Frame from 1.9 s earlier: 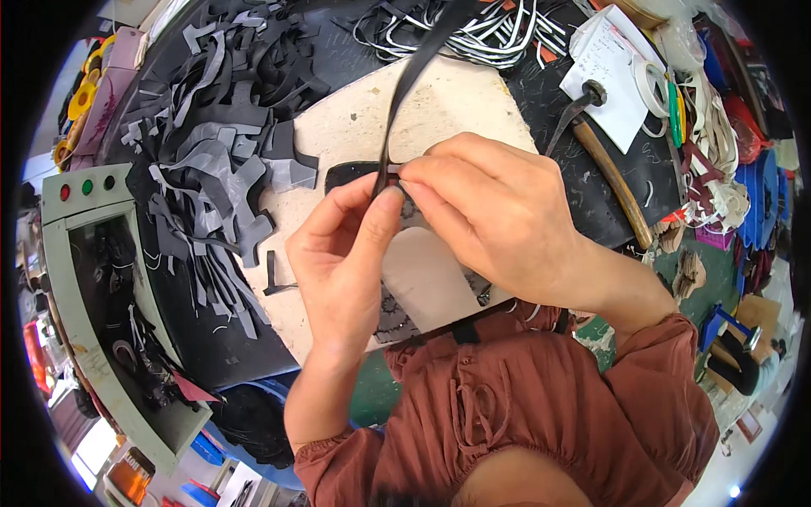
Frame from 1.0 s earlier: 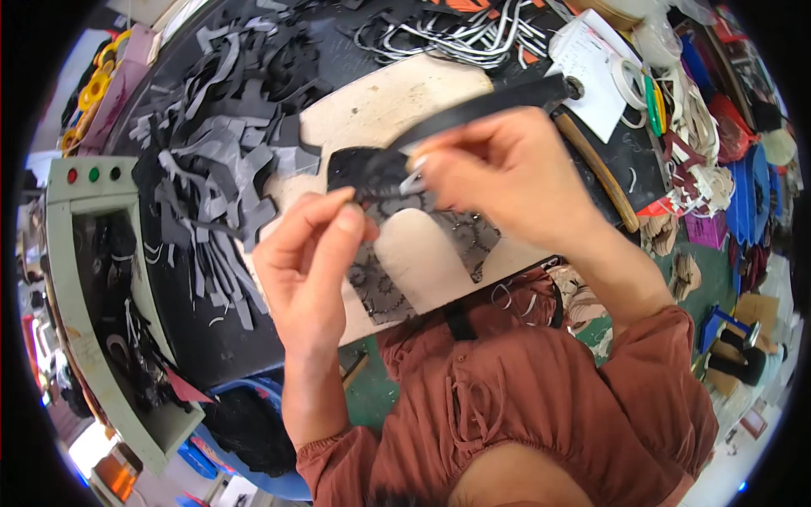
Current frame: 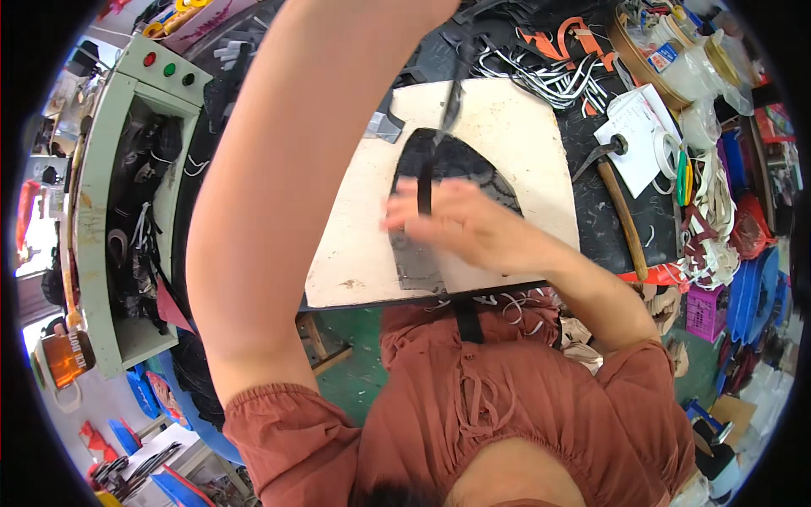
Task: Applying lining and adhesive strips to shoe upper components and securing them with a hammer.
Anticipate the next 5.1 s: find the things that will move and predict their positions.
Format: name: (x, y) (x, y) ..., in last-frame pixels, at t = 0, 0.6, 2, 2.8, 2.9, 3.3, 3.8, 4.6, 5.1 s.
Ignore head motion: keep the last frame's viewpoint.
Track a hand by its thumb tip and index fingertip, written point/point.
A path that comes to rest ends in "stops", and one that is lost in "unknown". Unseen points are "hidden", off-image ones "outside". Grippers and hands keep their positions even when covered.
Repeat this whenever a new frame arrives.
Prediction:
black lace shoe upper: (450, 162) (450, 162) (420, 219) (419, 223) (415, 223) (408, 219) (402, 212) (405, 202) (400, 212)
thin black trim strip: (437, 133) (508, 160) (457, 197) (459, 251) (434, 220) (434, 216) (431, 209) (433, 214) (422, 249)
left hand: outside (460, 157)/(465, 173) (408, 260)/(416, 243) (427, 295)/(433, 285) (426, 295)/(433, 284) (441, 292)/(440, 271) (460, 297)/(447, 262) (446, 304)/(445, 267) (435, 295)/(425, 286)
right hand: (398, 236)/(390, 236) (507, 160)/(449, 146) (445, 259)/(456, 258) (460, 262)/(454, 248) (468, 257)/(458, 222) (472, 260)/(485, 249) (474, 264)/(484, 261) (448, 211)/(438, 193) (420, 231)/(426, 222)

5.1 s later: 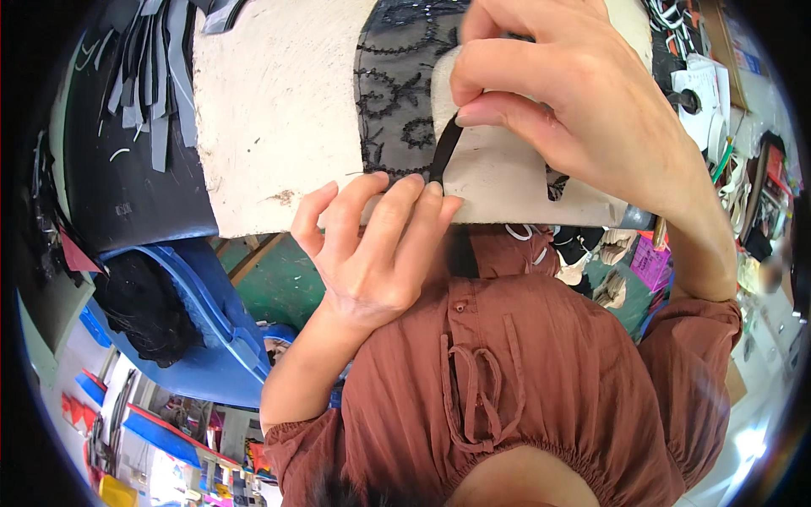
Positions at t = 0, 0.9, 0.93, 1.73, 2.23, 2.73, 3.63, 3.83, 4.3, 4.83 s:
black lace shoe upper: (399, 63) (431, 32) (435, 33) (451, 11) (474, 20) (468, 11) (476, 11) (478, 15) (490, 13) (501, 12)
thin black trim strip: (449, 137) (438, 92) (442, 93) (449, 60) (475, 92) (489, 49) (495, 52) (503, 54) (513, 59) (534, 71)
left hand: (436, 207)/(428, 196) (439, 194)/(436, 138) (438, 191)/(436, 135) (415, 148)/(432, 84) (416, 125)/(421, 82) (417, 124)/(434, 69) (406, 108)/(463, 51) (406, 104)/(464, 50) (413, 88)/(488, 46) (451, 93)/(492, 44)
right hand: (480, 108)/(492, 93) (476, 91)/(475, 66) (486, 96)/(480, 68) (489, 74)/(488, 43) (562, 132)/(531, 85) (531, 40)/(531, 37) (529, 58)/(534, 69) (535, 66)/(544, 77) (537, 87)/(544, 97) (577, 195)/(587, 128)

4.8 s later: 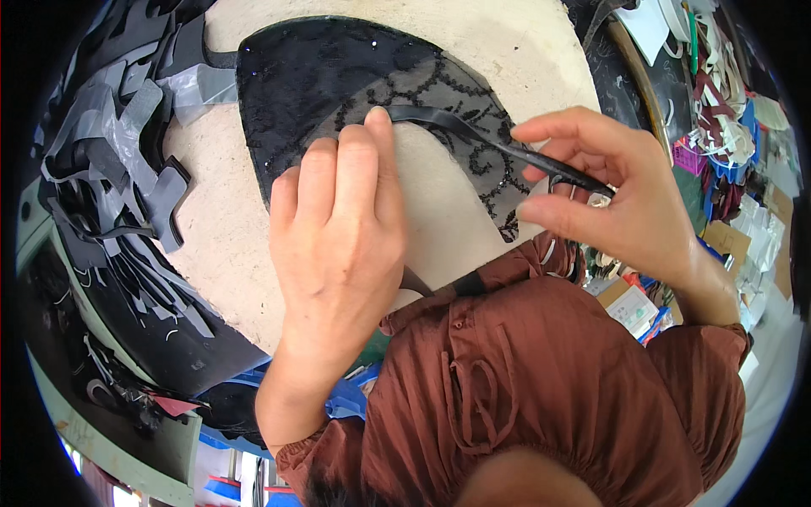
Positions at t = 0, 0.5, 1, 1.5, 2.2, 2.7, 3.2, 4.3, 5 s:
black lace shoe upper: (355, 76) (364, 75) (365, 73) (373, 73) (371, 79) (377, 76) (377, 72) (366, 69) (366, 69)
thin black trim strip: (424, 115) (434, 120) (429, 122) (440, 137) (445, 142) (443, 144) (454, 151) (448, 149) (451, 144)
left hand: (368, 188)/(368, 121) (361, 187)/(366, 119) (370, 186)/(383, 120) (393, 179)/(402, 115) (441, 154)/(417, 113) (473, 193)/(417, 116) (477, 215)/(416, 119) (469, 218)/(414, 118) (489, 216)/(415, 108)
right hand: (534, 215)/(515, 132) (586, 180)/(585, 161) (533, 249)/(520, 236) (513, 256)/(506, 252) (507, 251)/(509, 260) (503, 249)/(510, 260) (537, 192)/(550, 180) (537, 236)/(522, 214) (528, 222)/(507, 194)

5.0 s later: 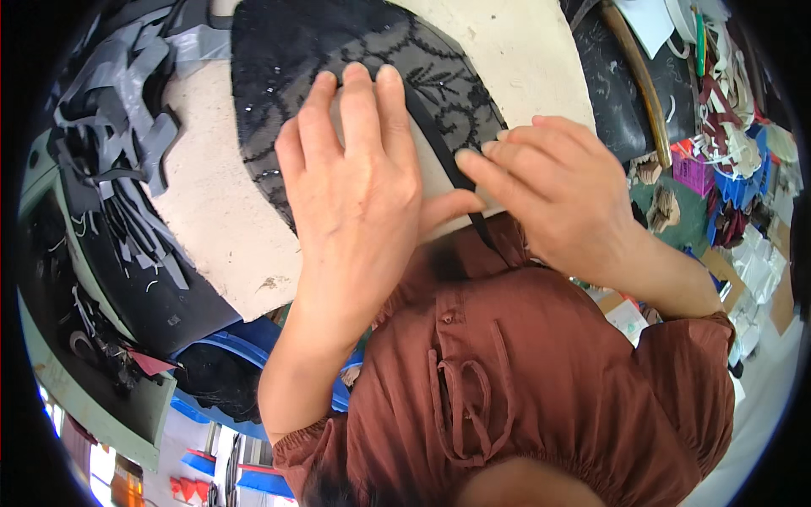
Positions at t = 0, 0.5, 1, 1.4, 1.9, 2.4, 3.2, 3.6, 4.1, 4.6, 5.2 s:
black lace shoe upper: (342, 38) (320, 68) (181, 199) (181, 199) (181, 199) (181, 199) (181, 199) (238, 108) hidden hidden (189, 1)
thin black trim strip: (416, 108) (238, 176) (238, 176) (238, 176) (238, 176) (238, 176) (238, 176) (244, 153) (758, 125) hidden (227, 33)
black U-shaped lining piece: hidden (74, 206) (68, 165) (79, 174) hidden (75, 420) (139, 356) (177, 429) outside (391, 97) (302, 61)
black U-shaped lining piece: hidden (84, 203) (104, 156) (103, 162) (37, 292) (61, 352) (72, 272) (108, 157) stops
left hand: (459, 189)/(384, 74) (192, 159)/(149, 137) (81, 173)/(77, 175) (101, 218)/(92, 202) (64, 329)/(53, 324) (87, 427)/(63, 385) (127, 385)/(128, 372) (181, 455)/(172, 446) outside (363, 101)/(349, 45) (164, 182)/(139, 138)
right hand: (499, 198)/(474, 164) (520, 82)/(478, 65) (169, 120)/(124, 153) (63, 182)/(72, 148) unknown

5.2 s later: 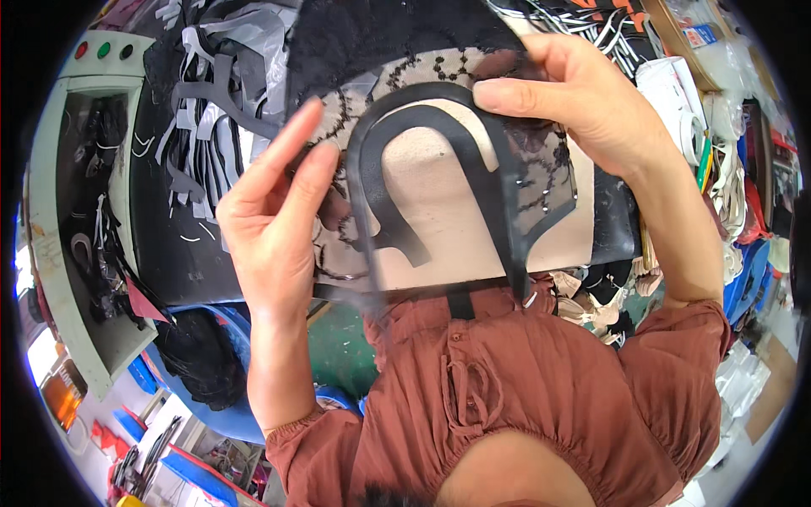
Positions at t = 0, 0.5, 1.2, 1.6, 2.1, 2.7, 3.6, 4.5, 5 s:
black lace shoe upper: (405, 51) (400, 91) (401, 96) (383, 97) (370, 108) (359, 151) (388, 94) (405, 67) (390, 76)
thin black trim strip: (424, 93) (418, 116) (416, 118) (384, 140) (376, 155) (374, 153) (412, 115) (441, 100) (459, 126)
black U-shaped lining piece: (424, 117) (424, 117) (424, 117) (424, 117) (424, 117) (424, 117) (448, 141) (459, 140) (458, 146)
left hand: (327, 152)/(313, 109) (354, 167)/(346, 148) (360, 167)/(354, 150) (356, 168)/(349, 152) (372, 206)/(357, 172) (343, 221)/(335, 199) (427, 236)/(414, 164) (472, 164)/(449, 104) (484, 184)/(445, 101)
right hand: (476, 95)/(459, 86) (455, 109)/(464, 105) (455, 115)/(467, 95) (444, 160)/(396, 141) (426, 171)/(391, 147) (403, 196)/(405, 155) (424, 146)/(445, 105) (516, 214)/(523, 217) (527, 243)/(537, 243)

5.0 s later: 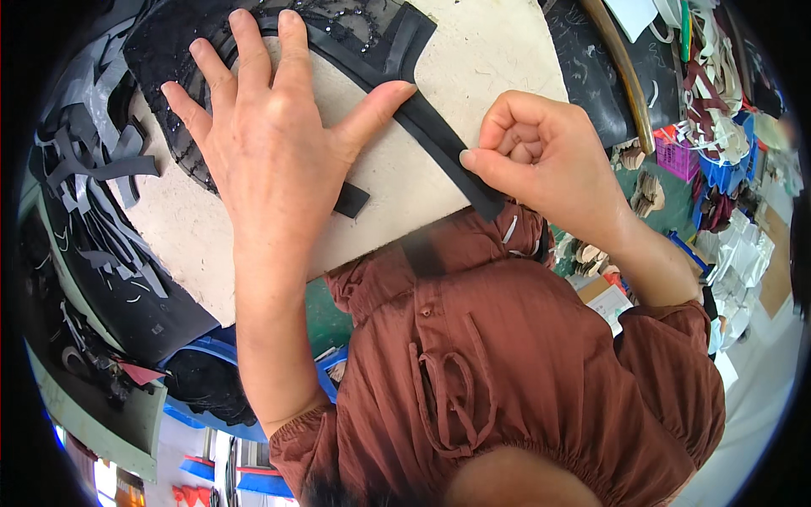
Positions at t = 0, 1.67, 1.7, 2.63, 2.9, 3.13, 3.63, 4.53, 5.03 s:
black lace shoe upper: (203, 32) (204, 26) (201, 29) (213, 132) (187, 109) (224, 156) (238, 154) hidden hidden
thin black trim strip: (317, 38) (273, 25) (271, 24) (229, 121) (203, 72) (202, 83) (210, 73) hidden hidden
black U-shaped lining piece: (342, 63) (348, 52) (344, 52) (275, 126) (236, 57) (234, 61) (241, 52) outside hidden
wooden-handled hammer: (615, 48) (532, 7) outside outside (363, 108) (399, 231) (652, 38) hidden hidden
left hand: (390, 97)/(287, 17) (389, 120)/(288, 16) (386, 119)/(289, 16) (211, 164)/(199, 133) (200, 166)/(193, 135) (205, 160)/(197, 130) (204, 158)/(205, 128) unknown
right hand: (476, 157)/(492, 152) (481, 34)/outside (477, 15)/outside (227, 73)/(204, 74) (306, 154)/(235, 127) (340, 202)/(237, 199) (466, 137)/(419, 60) unknown

